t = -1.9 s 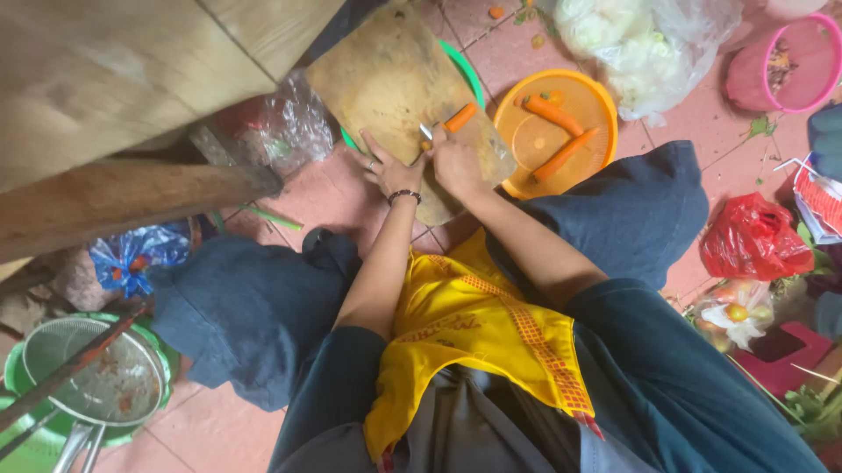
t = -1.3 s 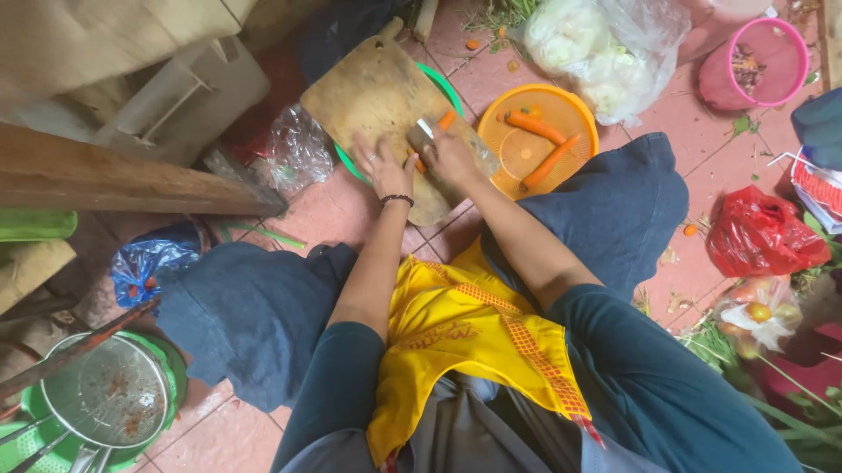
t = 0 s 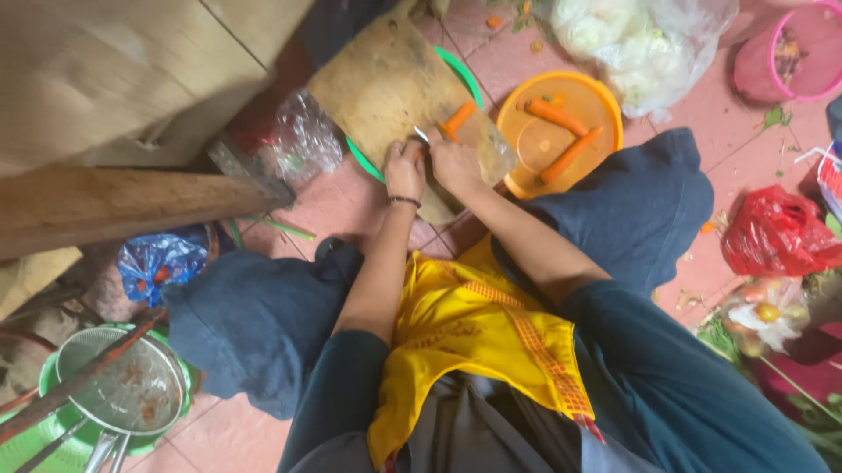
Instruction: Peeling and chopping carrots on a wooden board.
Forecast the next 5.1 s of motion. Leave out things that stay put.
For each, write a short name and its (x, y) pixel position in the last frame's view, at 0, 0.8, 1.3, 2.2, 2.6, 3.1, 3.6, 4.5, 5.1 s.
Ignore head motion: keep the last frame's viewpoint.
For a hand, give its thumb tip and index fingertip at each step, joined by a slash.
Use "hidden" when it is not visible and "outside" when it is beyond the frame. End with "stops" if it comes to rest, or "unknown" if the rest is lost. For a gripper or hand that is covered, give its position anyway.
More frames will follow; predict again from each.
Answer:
short carrot piece: hidden hidden hidden (400, 145) (407, 149) (417, 155) (410, 148) (405, 149) hidden
left hand: (418, 155)/(419, 146) (412, 150)/(413, 146) (410, 153)/(411, 146) (404, 139)/(393, 121) (411, 144)/(404, 137) (411, 150)/(404, 139) (410, 158)/(405, 140) (406, 148)/(408, 139) (404, 152)/(405, 147)
right hand: (435, 151)/(435, 137) (431, 150)/(430, 134) (429, 149)/(432, 123) (441, 142)/(444, 129) (424, 142)/(429, 124) (425, 142)/(430, 127) (434, 138)/(441, 118) (425, 149)/(426, 134) (424, 143)/(425, 129)

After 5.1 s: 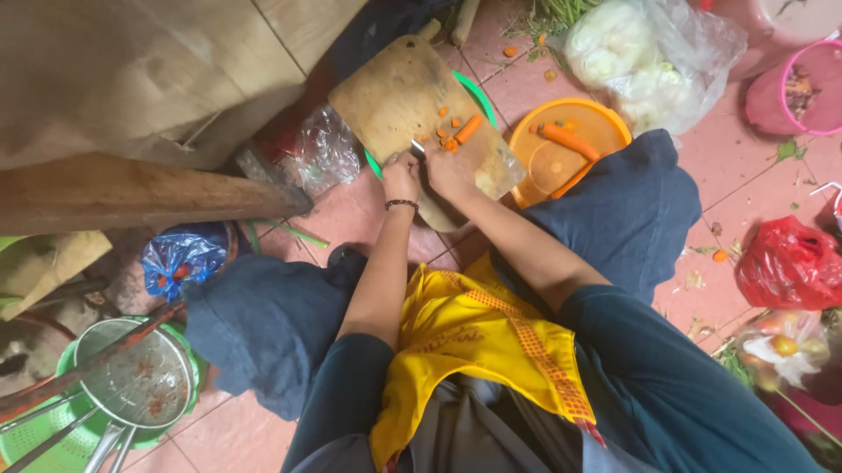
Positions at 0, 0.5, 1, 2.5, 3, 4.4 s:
wooden cutting board: (421, 129) (421, 129) (421, 129) (411, 133) (399, 144) (399, 144)
metal crinkle cutter: (417, 148) (416, 148) (463, 117) (448, 119) (455, 112) (422, 155)
short carrot piece: (468, 129) (468, 129) hidden (360, 151) (410, 168) (414, 177)
left hand: (412, 166)/(414, 161) (411, 164)/(413, 161) (432, 154)/(427, 143) (363, 153)/(349, 147) (411, 169)/(400, 153) (417, 174)/(407, 165)
right hand: (432, 157)/(433, 144) (430, 164)/(430, 149) (466, 130)/(476, 114) (454, 135)/(451, 116) (457, 121)/(462, 101) (423, 167)/(430, 150)

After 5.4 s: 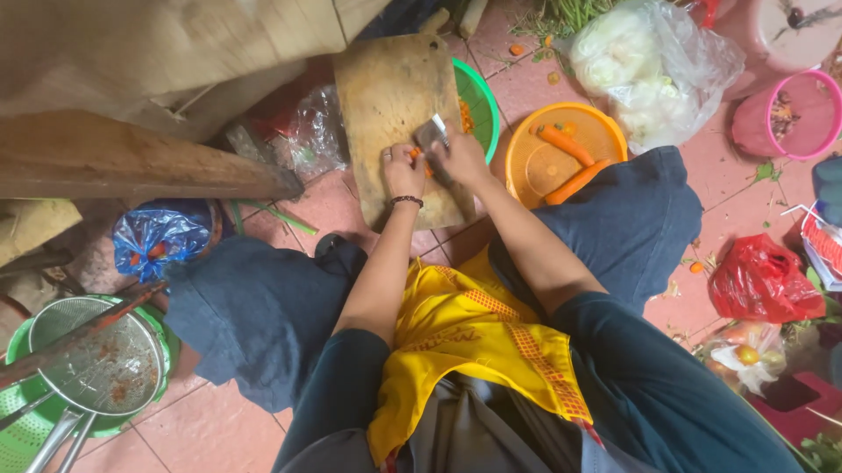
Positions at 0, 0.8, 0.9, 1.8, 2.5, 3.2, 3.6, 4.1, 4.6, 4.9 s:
metal crinkle cutter: (433, 133) (417, 139) (416, 140) (451, 126) (426, 134) (429, 141) (422, 145) (424, 143) (414, 142) (408, 145)
left hand: (421, 155)/(410, 148) (415, 162)/(405, 148) (413, 165)/(407, 151) (409, 163)/(423, 152) (421, 170)/(423, 148) (422, 176)/(419, 156) (418, 172)/(418, 159) (419, 173)/(417, 159) (412, 167)/(409, 158) (392, 162)/(384, 144)
right hand: (434, 144)/(444, 127) (424, 153)/(430, 137) (424, 154)/(429, 136) (449, 136)/(465, 124) (436, 148)/(441, 135) (434, 155)/(441, 140) (430, 158)/(433, 143) (428, 155)/(436, 139) (420, 155)/(426, 138) (416, 156)/(420, 136)

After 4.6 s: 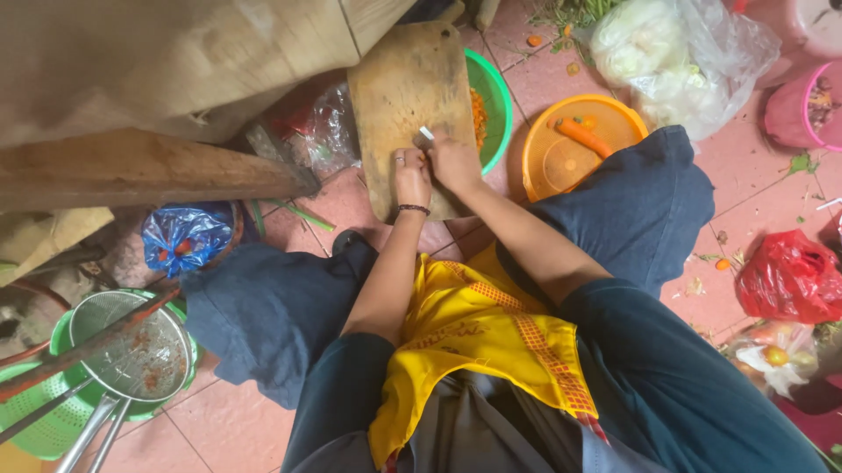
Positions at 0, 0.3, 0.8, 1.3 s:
metal crinkle cutter: (425, 137) (419, 140) (503, 104) (443, 147)
left hand: (423, 163)/(420, 153) (403, 157)/(395, 139) (373, 159)/(357, 144) (390, 155)/(370, 140)
right hand: (431, 151)/(438, 133) (427, 151)/(432, 131) (505, 116)/(521, 100) (439, 141)/(458, 97)

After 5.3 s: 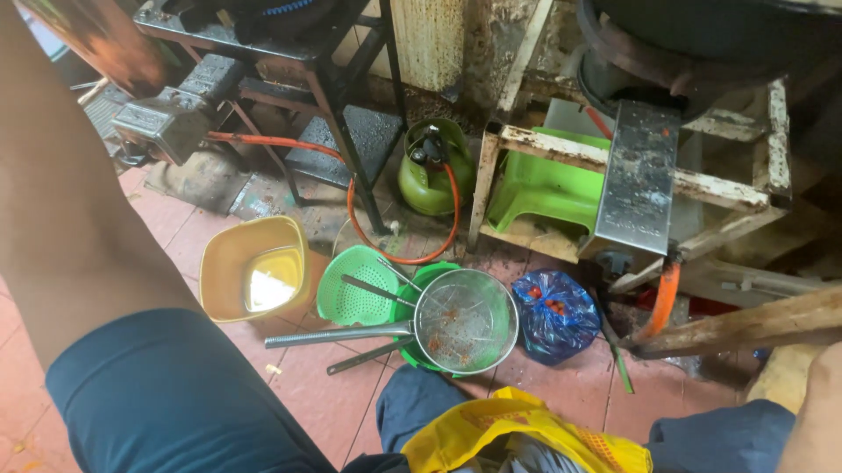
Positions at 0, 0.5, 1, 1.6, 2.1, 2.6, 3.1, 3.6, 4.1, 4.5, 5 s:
wooden cutting board: (787, 378) (787, 378) (787, 378) (787, 378) (787, 378) (787, 378) (787, 378) (787, 378) outside (769, 472) outside
long-handled dark mesh skimmer: hidden hidden hidden (300, 254) (412, 324) (400, 322) (456, 341) stops

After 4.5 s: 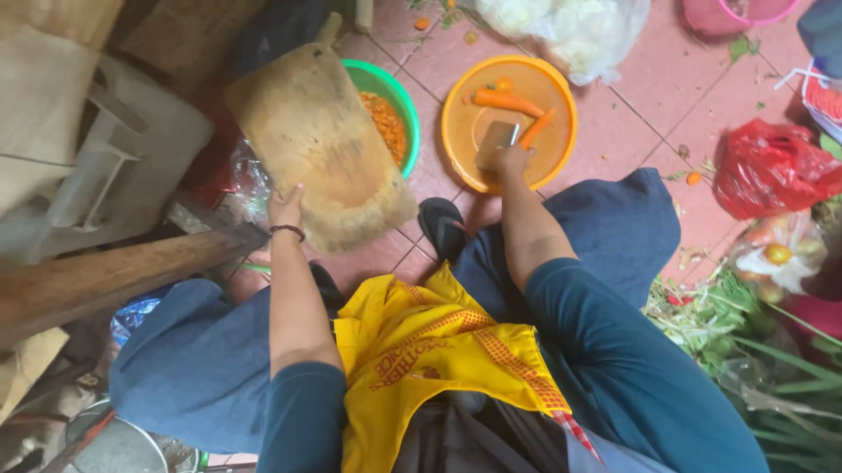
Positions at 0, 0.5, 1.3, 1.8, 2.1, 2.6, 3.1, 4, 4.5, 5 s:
wooden cutting board: (321, 147) (343, 162) (355, 187) (347, 184) stops
metal crinkle cutter: (499, 145) (459, 139) (412, 88) (394, 167) (358, 167) (344, 179) (347, 169) (355, 170) (387, 112) (361, 175)
long peeled carrot: (534, 130) (483, 104) (395, 171) (312, 234) (294, 223) (296, 222) (316, 243) (305, 225) (282, 211) (321, 230)
left hand: (303, 185)/(290, 178) (329, 197)/(310, 190) (350, 197)/(320, 168) (364, 219)/(352, 199) (360, 210)/(359, 193) (360, 209)/(359, 192) (365, 210)/(363, 191) (363, 210)/(354, 188) (347, 203)/(328, 176) (363, 209)/(353, 192)
right hand: (499, 145)/(524, 141) (463, 138)/(468, 124) (420, 104)/(421, 106) (401, 183)/(405, 159) (375, 181)/(378, 165) (371, 189)/(368, 178) (371, 182)/(370, 167) (378, 182)/(371, 168) (404, 124)/(404, 94) (377, 190)/(374, 172)

